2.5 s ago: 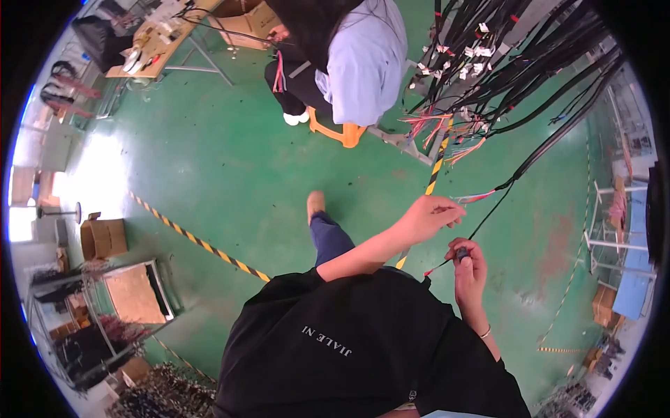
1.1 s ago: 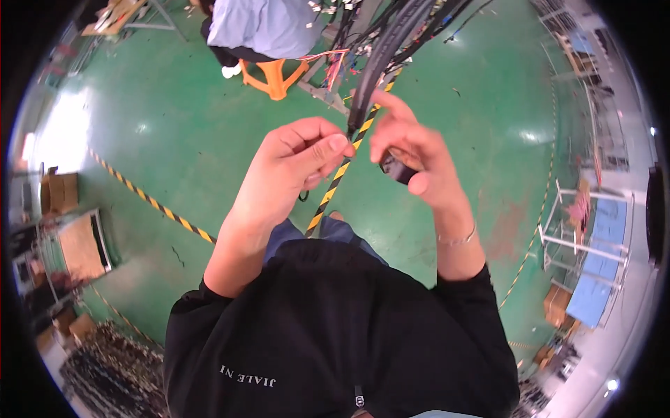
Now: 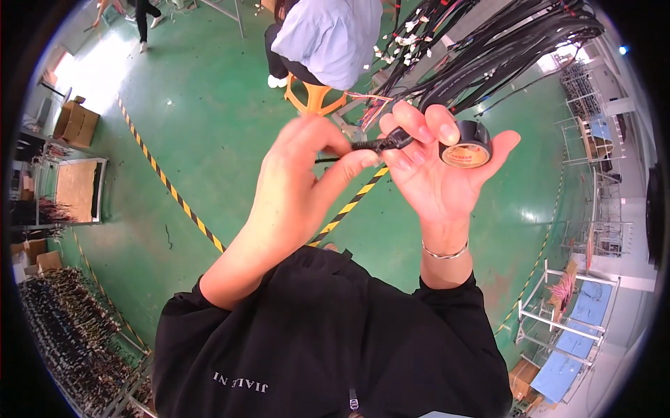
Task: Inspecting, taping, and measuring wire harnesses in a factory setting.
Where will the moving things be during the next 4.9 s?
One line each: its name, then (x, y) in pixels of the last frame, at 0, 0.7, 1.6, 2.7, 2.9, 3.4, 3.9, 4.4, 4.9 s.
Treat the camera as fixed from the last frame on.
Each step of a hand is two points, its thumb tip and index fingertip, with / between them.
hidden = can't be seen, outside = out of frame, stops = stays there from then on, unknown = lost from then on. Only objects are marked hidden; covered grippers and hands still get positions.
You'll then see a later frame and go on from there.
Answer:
black electrical tape roll: (466, 145) (411, 169) (395, 176) (380, 103) (395, 104) (389, 80) (369, 90) (375, 108) (391, 128)
black sleeved wire harness: (419, 123) (401, 85) (401, 80) (405, 36) (425, 30) (443, 28) (417, 64) (432, 77) (428, 78)
left hand: (359, 155)/(344, 154) (373, 176)/(389, 146) (380, 195)/(387, 148) (340, 109)/(341, 83) (330, 103)/(339, 73) (313, 82)/(325, 49) (357, 125)/(346, 98) (372, 141)/(356, 119) (374, 142)/(356, 118)
right hand: (523, 138)/(446, 143) (401, 209)/(404, 135) (420, 126)/(383, 157) (401, 109)/(368, 87) (430, 123)/(371, 82) (417, 91)/(362, 57) (381, 102)/(367, 70) (412, 165)/(362, 100) (429, 162)/(364, 112)

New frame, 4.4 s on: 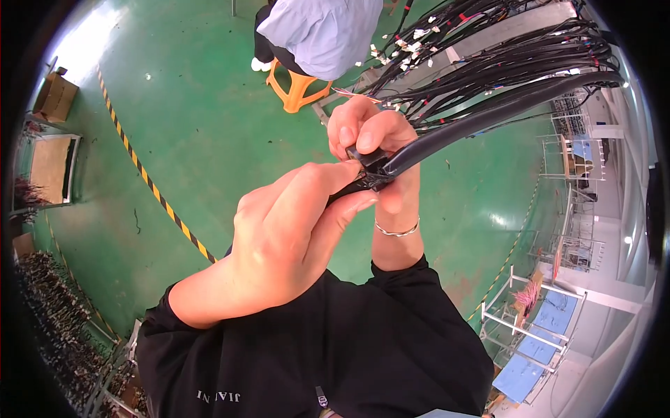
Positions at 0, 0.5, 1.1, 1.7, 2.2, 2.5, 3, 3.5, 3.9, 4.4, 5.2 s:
black electrical tape roll: (368, 159) (383, 185) (386, 185) (379, 183) (385, 188) (389, 191) (396, 195) (402, 221) (408, 213) (415, 214) (407, 209)
black sleeved wire harness: (445, 136) (441, 140) (444, 134) (435, 127) (442, 131) (438, 136) (426, 151) (446, 172) (441, 156) (447, 157) (440, 143)
left hand: (360, 199)/(345, 175) (362, 203)/(346, 177) (366, 205)/(352, 174) (355, 179)/(346, 165) (370, 170)/(364, 186) (373, 165)/(381, 209) (378, 189)/(380, 217) (378, 199)/(377, 238) (383, 214)/(380, 219) (375, 208)/(381, 194) (371, 200)/(375, 183)
right hand: (399, 230)/(355, 146) (418, 229)/(355, 160) (429, 228)/(359, 166) (401, 228)/(362, 172) (384, 170)/(375, 167) (397, 185)/(383, 186) (391, 196)/(379, 179) (413, 225)/(393, 206) (401, 215)/(385, 194) (420, 209)/(407, 214) (422, 210)/(392, 195)

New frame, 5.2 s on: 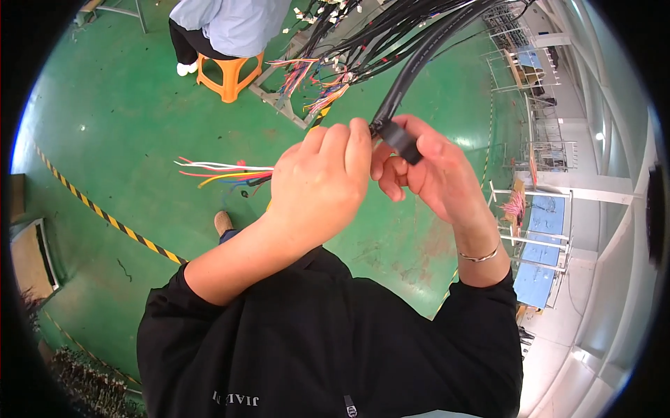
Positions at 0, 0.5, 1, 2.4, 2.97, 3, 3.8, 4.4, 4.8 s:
black electrical tape roll: (400, 141) (401, 150) (360, 110) hidden (418, 67) (421, 61) (419, 83) (430, 107) (432, 146)
black sleeved wire harness: (410, 71) (416, 82) (420, 63) (434, 62) (431, 28) (433, 22) (424, 32) (431, 55) (441, 83)
left hand: (357, 146)/(358, 126) (362, 150)/(357, 130) (360, 151)/(356, 133) (383, 109)/(389, 141) (396, 57)/(387, 58) (397, 53)/(389, 49) (381, 91)/(384, 73) (409, 99)/(407, 122) (414, 140)/(408, 150)
right hand: (417, 136)/(378, 133) (402, 145)/(386, 144) (406, 112)/(376, 130) (382, 99)/(375, 97) (398, 59)/(393, 62) (401, 54)/(396, 58) (397, 75)/(391, 81) (415, 100)/(399, 98) (414, 142)/(415, 133)

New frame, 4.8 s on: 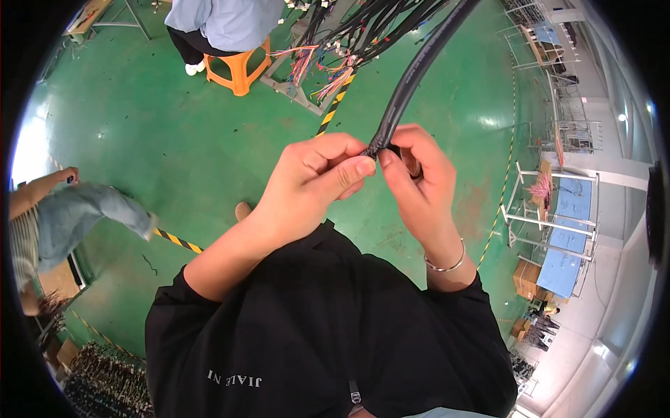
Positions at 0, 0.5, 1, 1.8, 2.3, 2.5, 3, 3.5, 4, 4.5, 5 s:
black electrical tape roll: (406, 162) (405, 178) (379, 182) (311, 116) (337, 144) (362, 160) (388, 175) (497, 160) (482, 124) hidden hidden
black sleeved wire harness: (408, 84) (411, 88) (423, 87) (360, 54) (371, 57) (384, 76) (396, 84) outside outside outside hidden
left hand: (372, 163)/(367, 174) (363, 165)/(359, 160) (353, 159)/(348, 143) (313, 137)/(334, 164) (301, 132)/(320, 165) (311, 135)/(325, 169) (337, 164)/(331, 158) (309, 78)/(312, 86) (321, 69)/(314, 73) (344, 76)/(334, 73) (312, 100)/(302, 100)
right hand: (383, 157)/(384, 147) (380, 172)/(388, 156) (336, 191)/(375, 159) (400, 79)/(289, 52) (331, 135)/(317, 121) (344, 142)/(346, 132) (368, 162)/(366, 160) (509, 137)/(500, 146) (490, 109)/(484, 109) unknown

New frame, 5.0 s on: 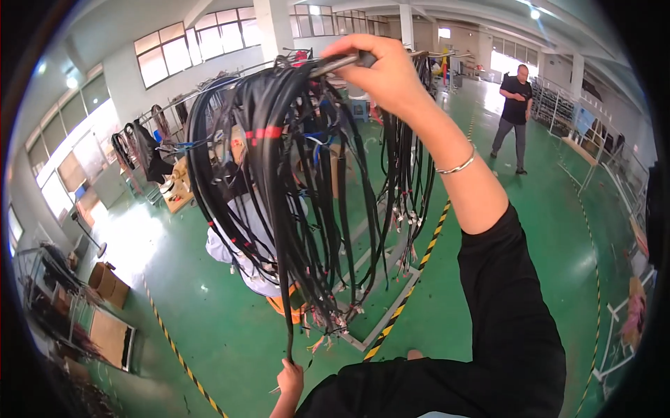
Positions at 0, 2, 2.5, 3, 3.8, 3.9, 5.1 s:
black sleeved wire harness: (272, 157) hidden (486, 118) (475, 43) (348, 67) (334, 64) (269, 95)
left hand: (297, 363)/(289, 361) (409, 313)/(399, 309) (447, 172)/(424, 151) (414, 222)/(403, 208) (320, 209)/(308, 196) (323, 209)/(312, 195) (331, 302)/(330, 298)

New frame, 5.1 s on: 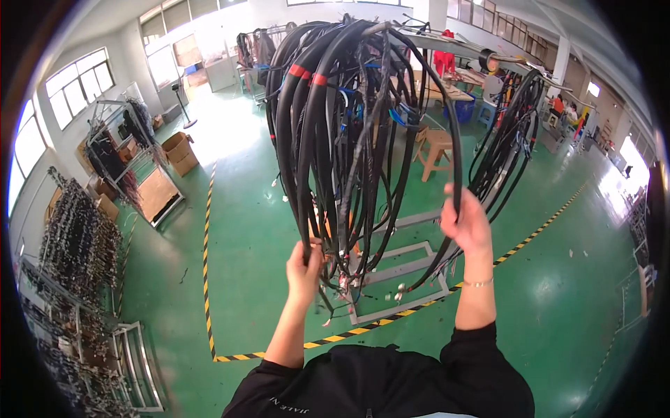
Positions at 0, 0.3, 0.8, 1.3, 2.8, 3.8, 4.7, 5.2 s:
black sleeved wire harness: (340, 47) (321, 69) (330, 56) (239, 319) (395, 407) outside outside outside
left hand: (317, 248)/(319, 244) (330, 308)/(332, 306) (343, 321)/(342, 328) (286, 361)/(292, 359) outside outside outside outside
right hand: (470, 195)/(445, 190) (400, 263)/(396, 262) (383, 306)/(384, 310) (354, 307)/(354, 314) (393, 389)/(387, 404) (351, 417)/outside outside outside

